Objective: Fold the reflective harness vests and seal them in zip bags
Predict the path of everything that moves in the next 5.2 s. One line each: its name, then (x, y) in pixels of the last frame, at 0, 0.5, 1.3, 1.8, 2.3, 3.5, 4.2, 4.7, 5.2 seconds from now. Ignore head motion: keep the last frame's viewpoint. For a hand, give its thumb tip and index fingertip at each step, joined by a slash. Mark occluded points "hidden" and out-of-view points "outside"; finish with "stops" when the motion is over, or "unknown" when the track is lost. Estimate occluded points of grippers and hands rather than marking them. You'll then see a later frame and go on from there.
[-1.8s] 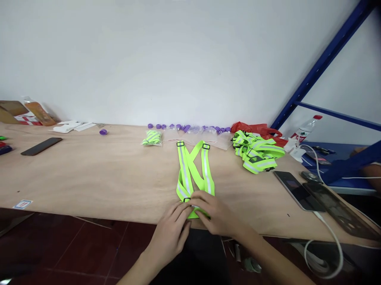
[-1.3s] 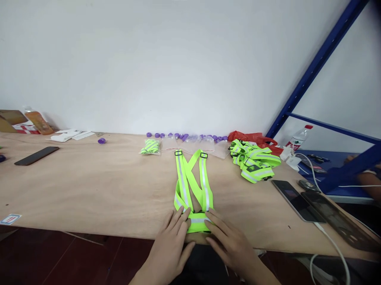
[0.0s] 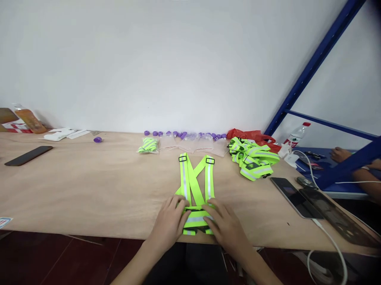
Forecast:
neon yellow reflective harness vest: (196, 198) (196, 209) (200, 196) (200, 211) (202, 208) (203, 221) (204, 207) stops
left hand: (188, 208)/(190, 209) (187, 243)/(193, 229) (189, 202)/(192, 199) (182, 242)/(191, 215) (190, 222)/(196, 214) (192, 244)/(198, 226) (193, 192)/(189, 191) (199, 199)/(195, 187) (203, 202)/(201, 188)
right hand: (207, 214)/(201, 206) (217, 241)/(204, 228) (210, 203)/(209, 197) (212, 240)/(205, 216) (213, 229)/(204, 216) (218, 240)/(210, 221) (213, 201)/(216, 192) (203, 206)/(206, 199) (208, 207)/(206, 191)

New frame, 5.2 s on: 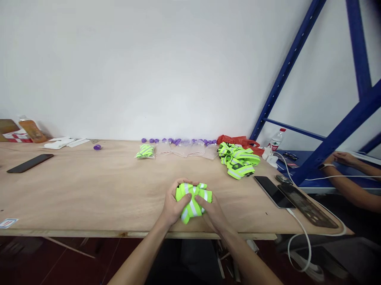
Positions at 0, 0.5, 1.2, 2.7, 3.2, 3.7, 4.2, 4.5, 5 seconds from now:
neon yellow reflective harness vest: (193, 200) (200, 175) (193, 195) (193, 196) (198, 191) (204, 187) (211, 182) (218, 180) (212, 189)
clear plastic zip bag: (166, 150) (166, 150) (166, 150) (166, 150) (166, 150) (174, 146) (193, 187) (193, 191) (177, 204)
left hand: (191, 193)/(190, 183) (181, 188)/(179, 182) (191, 182)/(191, 192) (181, 179)/(187, 170) (166, 158)/(166, 155) (167, 150)/(172, 146) (190, 182)/(199, 173) (195, 187)/(196, 166) (196, 184)/(201, 190)
right hand: (195, 197)/(195, 187) (198, 178)/(202, 171) (188, 199)/(191, 193) (187, 194)/(188, 187) unknown

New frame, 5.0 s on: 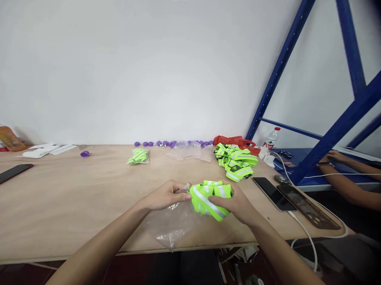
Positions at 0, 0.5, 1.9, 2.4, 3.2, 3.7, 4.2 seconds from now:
neon yellow reflective harness vest: (211, 198) (211, 196) (201, 224) (208, 218) (226, 200) (218, 205) (206, 206)
clear plastic zip bag: (173, 220) (169, 225) (178, 214) (177, 214) (186, 192) (192, 204) (184, 204)
left hand: (194, 196)/(199, 200) (190, 210)/(197, 201) (181, 224)/(202, 184) (181, 229)/(202, 181) (192, 205)/(197, 170) (197, 223)/(206, 182) (195, 227)/(199, 185)
right hand: (208, 196)/(209, 188) (207, 193)/(207, 185) (208, 232)/(203, 220) (210, 224)/(207, 215) (224, 195)/(222, 184) (214, 197)/(215, 194) (204, 198)/(202, 195)

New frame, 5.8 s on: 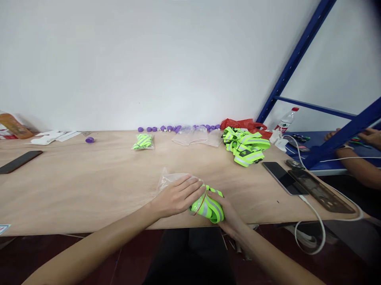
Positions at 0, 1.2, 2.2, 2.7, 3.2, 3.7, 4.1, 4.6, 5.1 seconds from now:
neon yellow reflective harness vest: (208, 206) (211, 187) (203, 195) (198, 195) (195, 198) (196, 197) (195, 198) (196, 207) (196, 203)
clear plastic zip bag: (179, 190) (183, 214) (185, 226) (187, 223) (188, 217) (194, 192) (194, 194) (195, 201) (196, 200)
left hand: (194, 197)/(205, 191) (204, 197)/(206, 182) (207, 208)/(209, 194) (203, 198)/(198, 181) (202, 192)/(195, 170) (206, 181)/(196, 159) (197, 184)/(190, 165) (193, 179)/(195, 179) (182, 176)/(188, 177)
right hand: (205, 190)/(202, 189) (225, 183)/(214, 161) (200, 186)/(193, 173) (201, 201)/(192, 175) (204, 185)/(193, 174) (205, 185)/(200, 184) (202, 192)/(195, 185) (200, 200)/(197, 197) (214, 174)/(210, 179)

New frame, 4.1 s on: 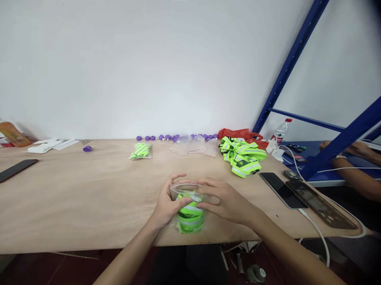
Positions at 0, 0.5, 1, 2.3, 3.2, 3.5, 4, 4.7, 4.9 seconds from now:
neon yellow reflective harness vest: (190, 212) (190, 223) (191, 219) (194, 218) (198, 222) (173, 178) (165, 148) (157, 151) (157, 151)
clear plastic zip bag: (189, 207) (189, 217) (191, 215) (194, 216) (198, 219) (173, 178) (165, 148) (157, 151) (157, 151)
neon yellow reflective harness vest: (245, 160) (245, 160) (245, 160) (245, 160) (245, 160) (245, 160) (242, 157) (213, 170) (193, 176)
left hand: (192, 197)/(186, 176) (188, 192)/(190, 192) (177, 188)/(184, 189) (187, 188)/(185, 190) (195, 194)/(196, 197) (173, 153)/(172, 159) (164, 148)/(166, 150) (197, 160)/(203, 155) (177, 147)/(181, 144)
right hand: (197, 206)/(190, 198) (195, 214)/(192, 211) (209, 187)/(206, 192) (204, 190)/(205, 192) (197, 192)/(198, 196) (223, 167)/(226, 157) (245, 170)/(247, 159) (241, 163)/(235, 166) (251, 156)/(249, 169)

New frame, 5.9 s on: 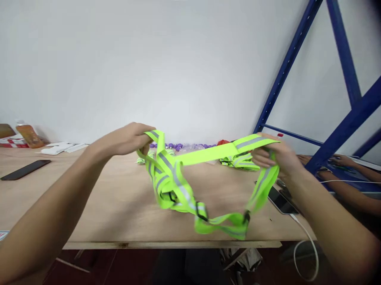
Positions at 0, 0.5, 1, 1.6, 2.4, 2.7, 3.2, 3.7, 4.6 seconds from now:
neon yellow reflective harness vest: (193, 182) (168, 156) (176, 173) (189, 180) (190, 175) (195, 174) (190, 170) (208, 181) (206, 181)
left hand: (148, 141)/(151, 148) (139, 126)/(138, 132) (154, 130)/(158, 109) (188, 138)/(188, 127) (179, 159)/(180, 154) (172, 175)/(174, 167) (168, 140)/(174, 145) (187, 174)/(193, 162) (184, 176)/(182, 187)
right hand: (254, 139)/(258, 146) (262, 131)/(261, 137) (229, 173)/(239, 180) (189, 175)/(184, 165) (207, 154)/(209, 158) (210, 154)/(213, 157) (203, 162)/(202, 163) (209, 148)/(212, 148) (233, 151)/(235, 152)

